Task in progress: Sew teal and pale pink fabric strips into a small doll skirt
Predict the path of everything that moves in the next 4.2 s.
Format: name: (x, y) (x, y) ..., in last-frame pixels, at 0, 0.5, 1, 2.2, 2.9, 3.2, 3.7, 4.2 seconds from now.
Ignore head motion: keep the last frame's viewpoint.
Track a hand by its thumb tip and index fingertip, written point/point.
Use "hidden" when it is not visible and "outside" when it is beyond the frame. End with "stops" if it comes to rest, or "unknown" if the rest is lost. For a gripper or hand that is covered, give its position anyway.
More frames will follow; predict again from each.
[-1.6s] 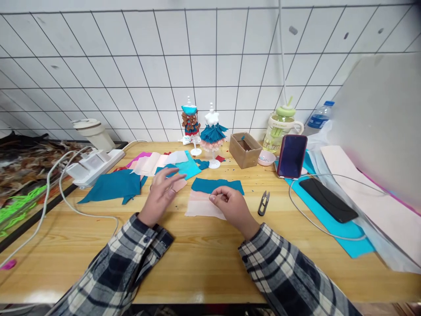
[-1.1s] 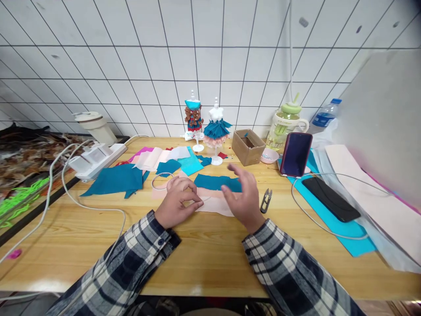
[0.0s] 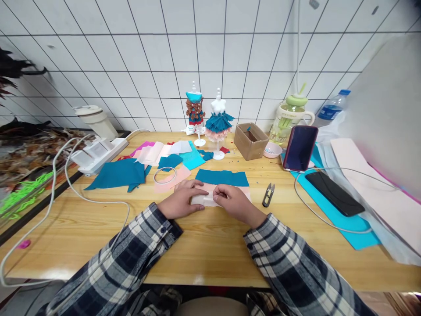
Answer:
pale pink fabric strip: (211, 198) (217, 199) (212, 203) (226, 202) (225, 203) (211, 208) (211, 208) (213, 205)
left hand: (203, 207)/(209, 195) (207, 205)/(209, 198) (205, 205)/(210, 200) (205, 206)/(209, 202) (205, 207)/(208, 204) (205, 208)/(208, 205) (204, 209)/(209, 205) (203, 208)/(209, 210)
right hand: (214, 197)/(215, 200) (225, 193)/(225, 196) (212, 197)/(215, 201) (209, 202)/(212, 205) (214, 206)/(212, 206) (216, 204)/(213, 199) (217, 205)/(216, 202) (216, 206)/(219, 201)

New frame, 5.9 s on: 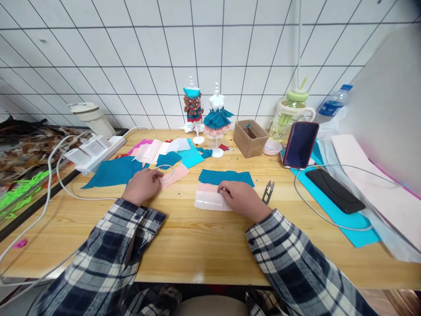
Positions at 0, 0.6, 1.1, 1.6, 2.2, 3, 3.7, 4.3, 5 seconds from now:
thin white tape roll: (164, 172) (162, 175) (164, 171) (163, 164) (201, 180) (204, 180) (202, 181) stops
peach pink fabric scrap: (175, 175) (175, 175) (177, 173) (179, 172) (184, 170) stops
left hand: (159, 179)/(163, 177) (165, 181)/(163, 180) (168, 178)/(164, 180) (175, 172)/(172, 159) (205, 196)/(211, 190) (204, 198)/(214, 198) (205, 198)/(212, 199) (204, 194)/(206, 193) (193, 185)/(194, 191)
right hand: (223, 190)/(220, 194) (219, 193)/(216, 194) (218, 193)/(215, 195) (218, 188)/(215, 184) (207, 194)/(206, 185) (212, 193)/(208, 173) (209, 194)/(209, 186) (213, 188)/(216, 171) (217, 184)/(216, 186)

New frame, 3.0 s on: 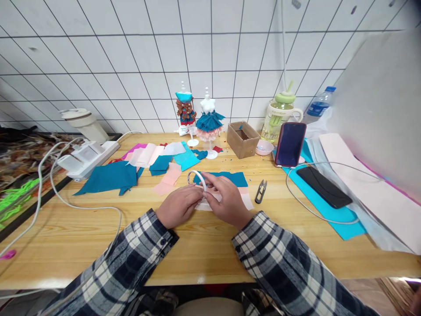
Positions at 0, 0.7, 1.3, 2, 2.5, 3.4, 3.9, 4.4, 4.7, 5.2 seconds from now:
thin white tape roll: (197, 182) (195, 183) (193, 180) (193, 183) (193, 183) (168, 177) stops
pale pink fabric strip: (205, 205) (205, 205) (205, 205) (205, 205) (205, 205) (205, 205) (205, 205) (205, 205) (205, 205) (221, 198)
left hand: (198, 200)/(208, 199) (199, 200)/(206, 201) (198, 196)/(201, 195) (187, 187)/(188, 193) (183, 184)/(184, 192) (171, 177)/(166, 171) (193, 189)/(193, 189) (197, 197)/(198, 198) (196, 192)/(202, 180) (213, 206)/(217, 201)
right hand: (205, 194)/(200, 174) (202, 196)/(202, 187) (206, 189)/(209, 172) (210, 185)/(209, 187) (205, 195)/(202, 202) (212, 185)/(212, 186) (211, 186)/(209, 188) (202, 198)/(200, 196) (222, 188)/(219, 191) (223, 199)/(223, 204)

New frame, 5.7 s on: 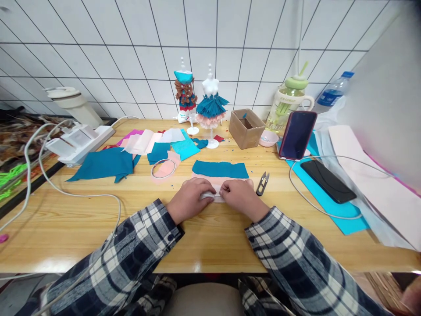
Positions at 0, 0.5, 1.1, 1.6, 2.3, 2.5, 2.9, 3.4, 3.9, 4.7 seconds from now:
thin white tape roll: (163, 169) (163, 169) (163, 169) (163, 169) (163, 169) (163, 169) (163, 169) (163, 169) (165, 168) (141, 149)
left hand: (213, 198)/(216, 195) (213, 198)/(218, 197) (211, 198)/(218, 198) (209, 197)/(217, 197) (208, 196)/(215, 196) (211, 198)/(216, 195) (215, 203)/(219, 198) (213, 203)/(217, 195) (156, 176)/(160, 171) (147, 156)/(146, 154)
right hand: (222, 190)/(223, 196) (224, 189)/(224, 195) (229, 191)/(231, 189) (231, 194)/(233, 190) (233, 186)/(236, 182) (221, 194)/(230, 185) (227, 193)/(234, 186) (232, 183)/(228, 182) (231, 186)/(225, 190) (225, 186)/(219, 185)

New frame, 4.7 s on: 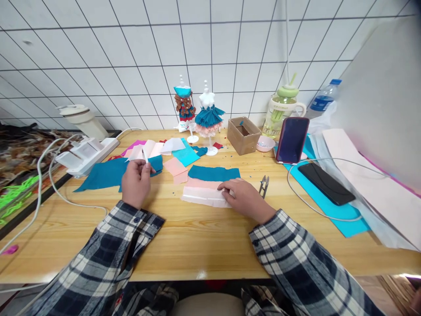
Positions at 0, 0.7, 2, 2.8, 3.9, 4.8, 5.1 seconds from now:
thin white tape roll: (145, 159) (199, 184) (198, 188) (162, 174) stops
left hand: (150, 165)/(149, 163) (205, 204)/(207, 199) (201, 198)/(197, 205) (176, 176)/(169, 169) (231, 219)/(230, 201) stops
right hand: (225, 191)/(219, 191) (212, 197)/(210, 186) (212, 196)/(212, 197) (241, 191)/(244, 196) (236, 196)/(239, 201) (237, 197)/(239, 201) (236, 196)/(246, 201)

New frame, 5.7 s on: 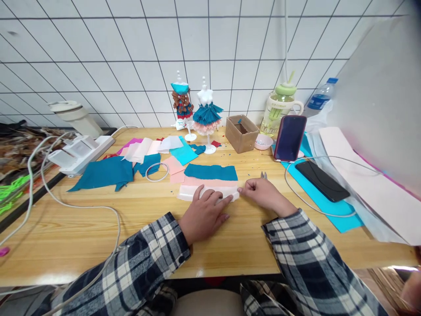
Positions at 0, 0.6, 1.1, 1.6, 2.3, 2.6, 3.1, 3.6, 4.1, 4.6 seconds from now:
pale pink fabric strip: (210, 189) (188, 195) (192, 182) (203, 187) (198, 187) (199, 185) (206, 181) stops
left hand: (228, 216)/(233, 200) (165, 161)/(170, 154) (186, 169)/(193, 199) (198, 183)/(196, 201) (200, 198)/(206, 197) (196, 194)/(203, 192) (204, 187)/(204, 197) (202, 187)/(205, 191) (202, 188)/(203, 191) (200, 188)/(200, 193)
right hand: (238, 189)/(248, 196) (197, 213)/(199, 208) (207, 187)/(211, 190) (206, 197)/(207, 202) (201, 193)/(200, 193) (204, 189)/(205, 191) (205, 185)/(207, 188) (204, 187)/(203, 187) stops

